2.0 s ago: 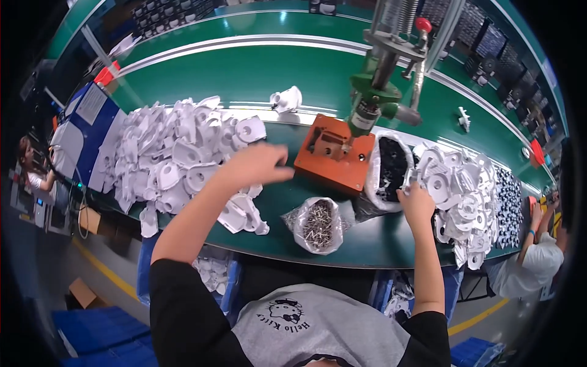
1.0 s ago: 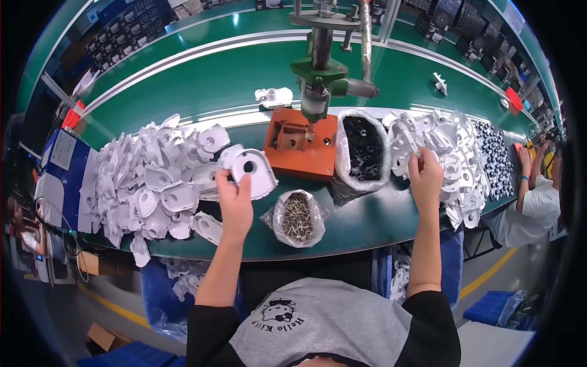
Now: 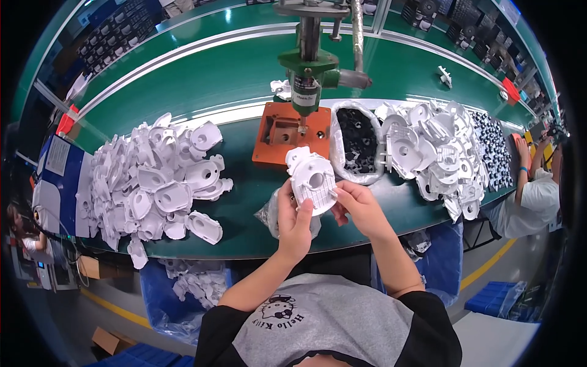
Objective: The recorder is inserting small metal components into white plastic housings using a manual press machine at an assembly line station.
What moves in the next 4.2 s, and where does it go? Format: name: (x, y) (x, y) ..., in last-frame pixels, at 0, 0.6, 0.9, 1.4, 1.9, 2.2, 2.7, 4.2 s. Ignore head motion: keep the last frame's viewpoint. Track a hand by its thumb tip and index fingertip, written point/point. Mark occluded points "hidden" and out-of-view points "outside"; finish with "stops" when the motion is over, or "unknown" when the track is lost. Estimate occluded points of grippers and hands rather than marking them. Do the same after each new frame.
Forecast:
white plastic housing with round socket: (303, 170) (312, 189) (288, 143) (292, 127) stops
white ribbed plastic plate: (314, 183) (318, 190) (296, 147) (298, 132) (298, 136) (299, 136) stops
small black plastic cap: hidden hidden hidden (345, 147) (304, 127) stops
left hand: (303, 199)/(295, 174) (309, 199)/(298, 192) (279, 160)/(279, 149) (285, 140)/(283, 134) stops
right hand: (334, 187)/(329, 199) (328, 200)/(324, 195) (354, 156)/(355, 152) (347, 148)/(345, 144) (306, 127)/(308, 120) (304, 132)/(304, 127) (308, 175)/(309, 169) (312, 125)/(313, 128)

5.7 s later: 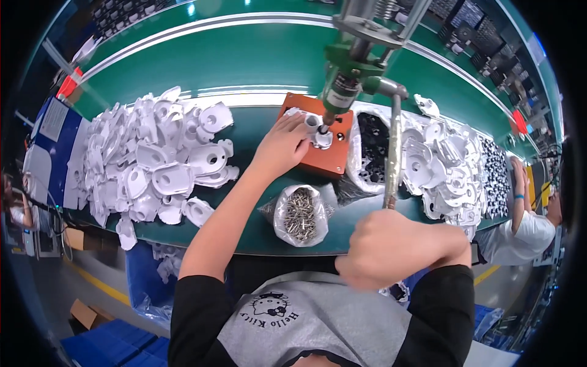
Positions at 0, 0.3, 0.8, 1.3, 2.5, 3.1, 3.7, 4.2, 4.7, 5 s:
white plastic housing with round socket: (311, 126) (316, 122) (290, 77) (257, 75) (257, 75) (257, 75) hidden hidden hidden hidden
white ribbed plastic plate: (319, 137) (322, 133) (290, 84) (259, 80) (259, 80) (259, 80) hidden hidden hidden hidden
white plastic housing with round socket: (216, 117) (216, 117) (216, 117) (217, 118) (337, 201) (340, 205) (350, 213) (336, 137) (326, 122) (325, 125)
white ribbed plastic plate: hidden hidden (421, 149) (418, 158) (321, 194) (341, 198) (346, 204) (322, 141) (323, 128) (322, 132)
metal press lever with red knob: (394, 151) (447, 77) (406, 51) stops
small black plastic cap: hidden hidden hidden hidden hidden hidden hidden hidden (375, 158) (328, 130)
left hand: (308, 136)/(306, 125) (314, 130)/(310, 109) (302, 79)/(283, 76) (220, 105)/(217, 94) (301, 190)/(301, 196) (329, 198)/(322, 173) (318, 218)/(325, 198) (301, 146)/(318, 136) (304, 138)/(311, 128) (309, 144)/(309, 138)
right hand: (356, 273)/(373, 263) (534, 85)/(509, 57) (420, 141)/(421, 130) (405, 174)/(410, 172) (316, 202)/(312, 182) (329, 195)/(315, 195) (336, 204)/(307, 205) (378, 176)/(384, 175) (375, 158)/(380, 159) (335, 129)/(336, 128)

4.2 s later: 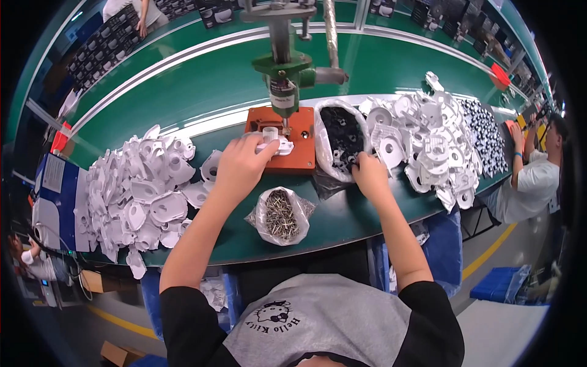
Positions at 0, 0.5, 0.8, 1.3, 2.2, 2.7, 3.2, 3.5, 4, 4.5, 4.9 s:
white plastic housing with round socket: (269, 140) (268, 129) (268, 131) (264, 135) (262, 137) (261, 137) (261, 137) (262, 135) (258, 136) (252, 138) (272, 133)
white ribbed plastic plate: (278, 146) (279, 134) (279, 138) (276, 140) (274, 142) (273, 142) (273, 142) (274, 142) (271, 142) (266, 144) (283, 141)
metal press lever with red knob: (331, 33) (331, 33) (331, 33) (331, 33) (331, 33) (331, 33) (331, 33) (331, 33) (331, 33) (340, 117) (318, 56)
small black plastic cap: hidden (342, 147) (291, 134) (289, 130) (287, 132) (287, 132) (287, 132) (288, 133) (285, 133) (281, 135) (292, 131)
left hand: (263, 156)/(274, 143) (268, 148)/(272, 137) (274, 152)/(272, 147) (279, 148)/(274, 144) (278, 148)/(274, 144) (279, 148)/(274, 145) (279, 148)/(274, 145) (280, 148)/(275, 145) (283, 147)/(278, 144) (276, 151)/(273, 146) (282, 139)/(273, 119)
right hand: (353, 164)/(359, 161) (341, 148)/(346, 147) (296, 132)/(299, 130) (291, 130)/(299, 123) (302, 223)/(301, 218) (298, 145)/(300, 144) (295, 127)/(296, 123) (291, 127)/(298, 124) (314, 75)/(313, 73) (384, 190)/(374, 171) (434, 26)/outside

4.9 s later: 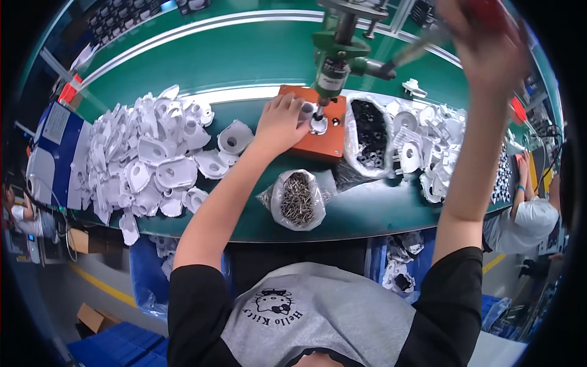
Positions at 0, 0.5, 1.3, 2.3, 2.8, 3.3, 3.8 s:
white plastic housing with round socket: (307, 112) (274, 50) (316, 60) stops
white ribbed plastic plate: (316, 123) (275, 54) (315, 64) stops
white plastic housing with round socket: (235, 138) (235, 138) (228, 120) (307, 169) (330, 181) (297, 130) (301, 114)
white ribbed plastic plate: hidden (409, 144) (408, 150) (319, 170) (340, 177) (306, 131) (308, 122)
metal press lever with red knob: (415, 48) (381, 32) stops
left hand: (306, 122)/(300, 101) (268, 71)/(258, 63) (222, 111)/(218, 111) (295, 159)/(305, 159) (328, 205)/(321, 171) (295, 157)/(283, 135) (285, 123)/(292, 109)
right hand: (505, 60)/(468, 15) (404, 132)/(407, 118) (406, 159)/(409, 150) (329, 158)/(322, 147) (339, 161)/(324, 145) (320, 189)/(310, 197) (371, 157)/(371, 151)

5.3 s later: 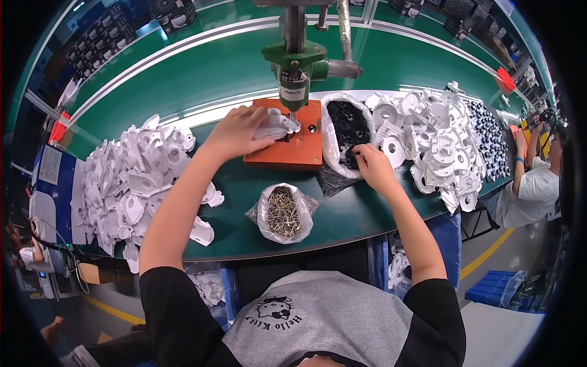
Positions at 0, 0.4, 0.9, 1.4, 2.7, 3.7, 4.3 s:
small black plastic cap: hidden hidden hidden (355, 154) (293, 127) stops
left hand: (272, 140)/(260, 117) (272, 140)/(262, 121) (276, 134)/(262, 125) (277, 143)/(268, 124) (277, 150)/(277, 137) (280, 141)/(276, 130) (280, 141)/(277, 130)
right hand: (359, 156)/(356, 150) (358, 156)/(355, 151) (358, 156)/(355, 152) (359, 157)/(356, 151) (300, 139)/(299, 131) (297, 204)/(299, 201) (306, 149)/(306, 148)

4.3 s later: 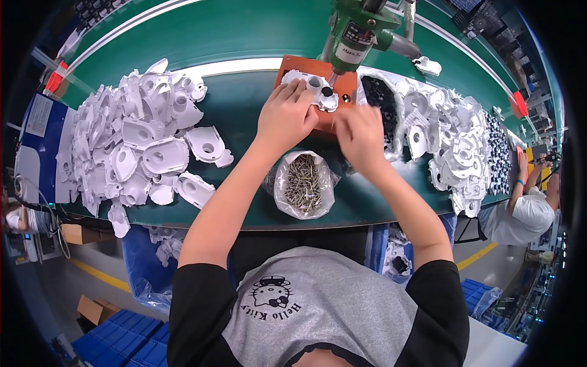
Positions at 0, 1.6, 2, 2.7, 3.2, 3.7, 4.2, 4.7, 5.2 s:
white plastic housing with round socket: (312, 86) (303, 84) (305, 82) (302, 75) (322, 78) (253, 22) outside stops
white ribbed plastic plate: (322, 97) (313, 95) (318, 94) (315, 87) (331, 90) (257, 26) outside stops
white plastic housing with round socket: (206, 145) (206, 145) (206, 145) (206, 145) (206, 145) (206, 145) (214, 152) (234, 133) (320, 153)
white ribbed plastic plate: hidden hidden hidden hidden hidden (418, 138) (415, 143) (423, 145) (403, 159)
metal press lever with red knob: (409, 18) (409, 18) (409, 18) (424, 91) (431, 11) (413, 6) stops
left hand: (308, 105)/(307, 93) (310, 105)/(307, 93) (309, 105)/(307, 93) (308, 107)/(306, 96) (311, 95)/(307, 75) (274, 46)/(256, 38) (210, 172)/(222, 137) (207, 124)/(216, 113) (281, 122)/(277, 124)
right hand: (337, 119)/(338, 118) (334, 104)/(333, 90) (428, 45)/(419, 35) (426, 215)/(439, 198) unknown

